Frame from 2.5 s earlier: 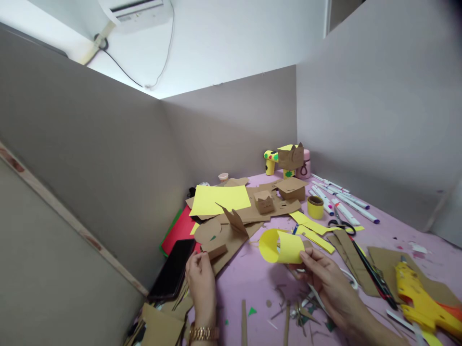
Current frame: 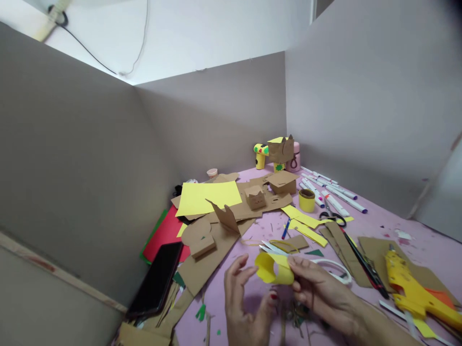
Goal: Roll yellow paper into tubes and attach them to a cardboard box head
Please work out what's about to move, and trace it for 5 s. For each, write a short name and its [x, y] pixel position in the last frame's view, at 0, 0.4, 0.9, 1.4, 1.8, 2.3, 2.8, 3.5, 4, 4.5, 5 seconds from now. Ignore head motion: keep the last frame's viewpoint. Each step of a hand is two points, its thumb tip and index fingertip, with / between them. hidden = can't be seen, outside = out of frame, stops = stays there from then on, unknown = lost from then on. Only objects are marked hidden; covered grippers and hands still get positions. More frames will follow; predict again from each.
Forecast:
small curled yellow paper strip: [274, 268] [273, 270] [270, 265] [270, 266] [269, 262] [274, 273] [276, 271] [201, 267] [218, 250] [224, 253] [227, 255]
folded brown cardboard tube: [203, 247] [203, 247] [203, 247] [203, 247] [203, 247] [203, 247] [203, 247] [230, 235] [267, 220] [255, 249] [258, 249]
left hand: [264, 288]/[255, 271] [263, 285]/[271, 285] [261, 277]/[268, 288] [267, 283]/[273, 291] [260, 271]/[262, 281] [261, 273]/[261, 272] [268, 275]/[270, 287] [194, 270]/[195, 265] [206, 262]/[202, 263] [214, 267]/[215, 260] [218, 267]/[222, 263]
right hand: [287, 260]/[290, 268] [282, 263]/[285, 273] [282, 267]/[275, 274] [283, 269]/[279, 271] [287, 271]/[280, 266] [299, 261]/[291, 258] [291, 270]/[290, 282] [202, 245]/[205, 245] [288, 234]/[286, 237] [281, 263]/[276, 261] [284, 262]/[278, 264]

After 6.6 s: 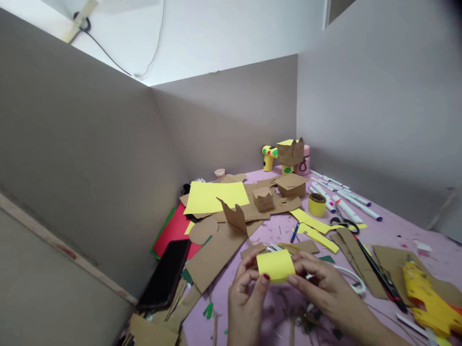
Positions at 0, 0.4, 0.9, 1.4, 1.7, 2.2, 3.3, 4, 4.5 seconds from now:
small curled yellow paper strip: [276, 265] [277, 268] [279, 272] [279, 274] [279, 274] [280, 274] [283, 265] [281, 258] [278, 267]
left hand: [265, 272]/[271, 285] [272, 278]/[277, 289] [275, 280]/[275, 295] [270, 279]/[275, 301] [269, 278]/[275, 301] [272, 278]/[276, 298] [268, 295]/[258, 279] [269, 283]/[256, 265] [275, 282]/[279, 277]
right hand: [286, 274]/[289, 289] [289, 268]/[294, 288] [291, 266]/[296, 291] [292, 266]/[295, 289] [292, 267]/[294, 290] [293, 268]/[294, 289] [300, 259]/[301, 268] [300, 280]/[288, 276] [300, 287]/[291, 284]

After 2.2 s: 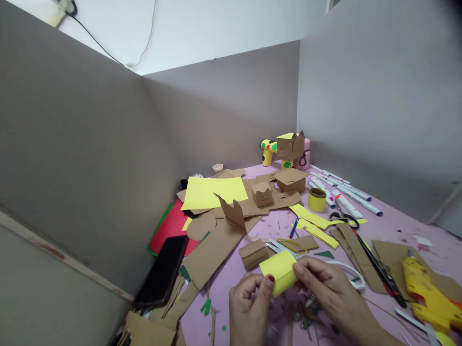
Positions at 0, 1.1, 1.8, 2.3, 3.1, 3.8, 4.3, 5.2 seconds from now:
small curled yellow paper strip: [279, 271] [282, 262] [280, 255] [277, 264] [280, 267] [272, 262] [278, 261] [290, 300]
left hand: [270, 275]/[275, 294] [267, 294]/[256, 277] [268, 281]/[255, 262] [274, 279]/[277, 274] [283, 288]/[288, 279] [276, 274]/[274, 273] [275, 282]/[281, 280] [272, 273]/[284, 288]
right hand: [292, 265]/[293, 286] [301, 256]/[301, 265] [299, 277]/[288, 273] [301, 286]/[290, 283] [304, 275]/[290, 255] [292, 270]/[288, 280] [295, 258]/[293, 271] [297, 289]/[293, 292]

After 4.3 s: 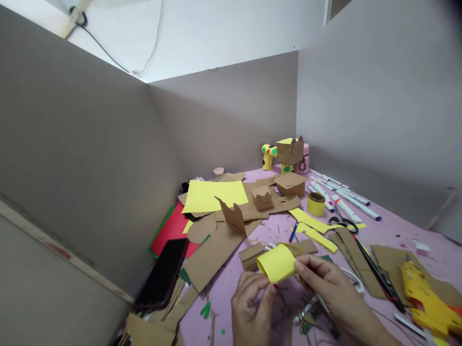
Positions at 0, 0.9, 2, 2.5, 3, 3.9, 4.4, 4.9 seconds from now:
small curled yellow paper strip: [276, 263] [288, 302] [280, 298] [282, 272] [282, 264] [290, 254] [289, 257] [279, 262]
folded brown cardboard tube: [252, 256] [252, 256] [252, 256] [252, 256] [237, 249] [266, 277] stops
left hand: [274, 284]/[279, 282] [271, 276]/[283, 291] [263, 284]/[269, 263] [244, 262]/[238, 249] [236, 260]/[226, 242] [262, 293]/[255, 269] [259, 286]/[252, 264] [270, 289]/[254, 263]
right hand: [293, 261]/[292, 274] [295, 291]/[291, 294] [289, 277]/[293, 283] [297, 265]/[293, 266] [298, 259]/[300, 261] [307, 249]/[305, 259] [307, 251]/[309, 266] [293, 260]/[295, 272]

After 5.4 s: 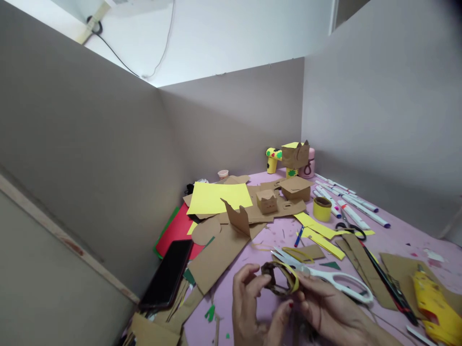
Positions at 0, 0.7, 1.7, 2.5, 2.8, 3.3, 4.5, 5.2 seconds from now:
small curled yellow paper strip: [290, 276] hidden [281, 269] [282, 277] [283, 278] [283, 278] [283, 272] [281, 274]
folded brown cardboard tube: [278, 278] [220, 251] [201, 258] stops
left hand: [281, 301]/[268, 281] [214, 266]/[217, 267] [279, 279]/[279, 286] [281, 279]/[276, 299] [278, 279]/[276, 300] [275, 277]/[271, 297] [278, 285]/[281, 283] [276, 282]/[277, 282]

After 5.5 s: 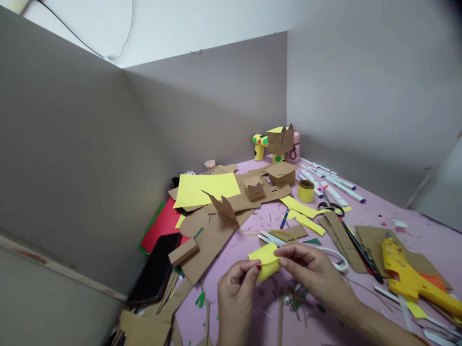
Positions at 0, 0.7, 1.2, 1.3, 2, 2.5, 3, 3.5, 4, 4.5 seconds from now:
left hand: [260, 265]/[261, 265] [259, 266]/[262, 267] [260, 267]/[263, 271] [261, 266]/[263, 271] [263, 269]/[263, 273] [260, 269]/[262, 273] [262, 267]/[263, 273] [264, 269]/[261, 277] [258, 262]/[255, 265] [257, 261]/[247, 259]
right hand: [278, 258]/[273, 257] [277, 258]/[275, 263] [278, 258]/[277, 264] [277, 259]/[278, 264] [276, 259]/[281, 260] [278, 261]/[279, 245] [278, 260]/[278, 267] [278, 262]/[279, 269] [276, 260]/[280, 265] [276, 262]/[276, 253]

